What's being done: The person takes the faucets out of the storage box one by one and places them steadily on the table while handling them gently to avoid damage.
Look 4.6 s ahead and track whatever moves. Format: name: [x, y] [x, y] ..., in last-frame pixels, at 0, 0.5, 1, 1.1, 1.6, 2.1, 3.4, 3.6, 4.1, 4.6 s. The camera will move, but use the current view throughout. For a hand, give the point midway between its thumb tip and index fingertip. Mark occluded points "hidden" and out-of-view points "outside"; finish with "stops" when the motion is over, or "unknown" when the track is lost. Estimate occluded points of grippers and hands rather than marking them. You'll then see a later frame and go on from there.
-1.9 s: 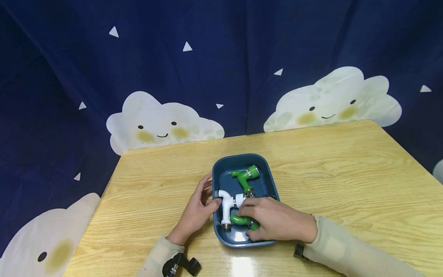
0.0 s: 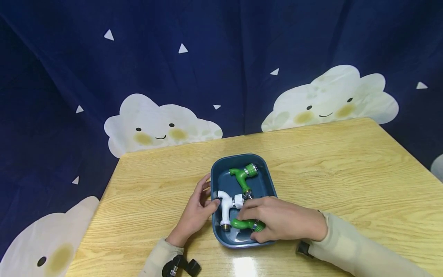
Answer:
green plastic faucet: [251, 222] [253, 222] [253, 222] [253, 222] [253, 219] [254, 219] [255, 215] stops
right hand: [245, 228] [248, 230] [249, 229] [249, 228] [249, 226] [249, 224] [250, 221] stops

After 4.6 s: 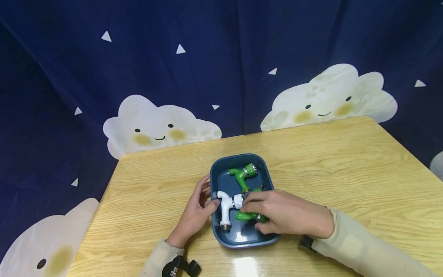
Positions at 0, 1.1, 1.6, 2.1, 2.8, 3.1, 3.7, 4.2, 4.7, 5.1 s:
green plastic faucet: [254, 213] [254, 211] [255, 209] [255, 208] [256, 207] [256, 205] [257, 204] [258, 202] [258, 200] [260, 197]
right hand: [250, 219] [250, 217] [250, 215] [250, 213] [251, 212] [251, 210] [253, 207] [253, 206] [253, 204] [254, 202]

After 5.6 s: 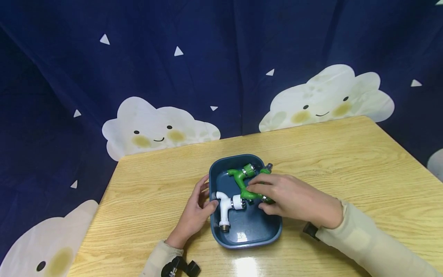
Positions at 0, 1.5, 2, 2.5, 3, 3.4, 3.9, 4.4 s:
green plastic faucet: [260, 192] [265, 184] [266, 183] [266, 182] [267, 180] [268, 179] stops
right hand: [255, 196] [259, 189] [259, 188] [260, 187] [260, 187] [261, 185] stops

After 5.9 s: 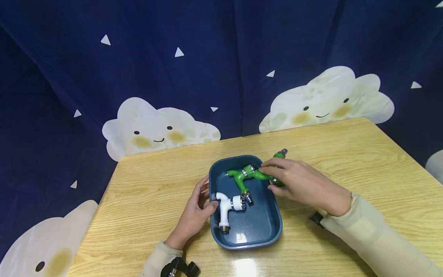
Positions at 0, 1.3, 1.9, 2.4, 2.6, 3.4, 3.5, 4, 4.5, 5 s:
green plastic faucet: [273, 172] [276, 170] [277, 169] [278, 167] [278, 167] [279, 167] stops
right hand: [265, 179] [269, 175] [269, 173] [271, 172] [271, 172] [273, 170] stops

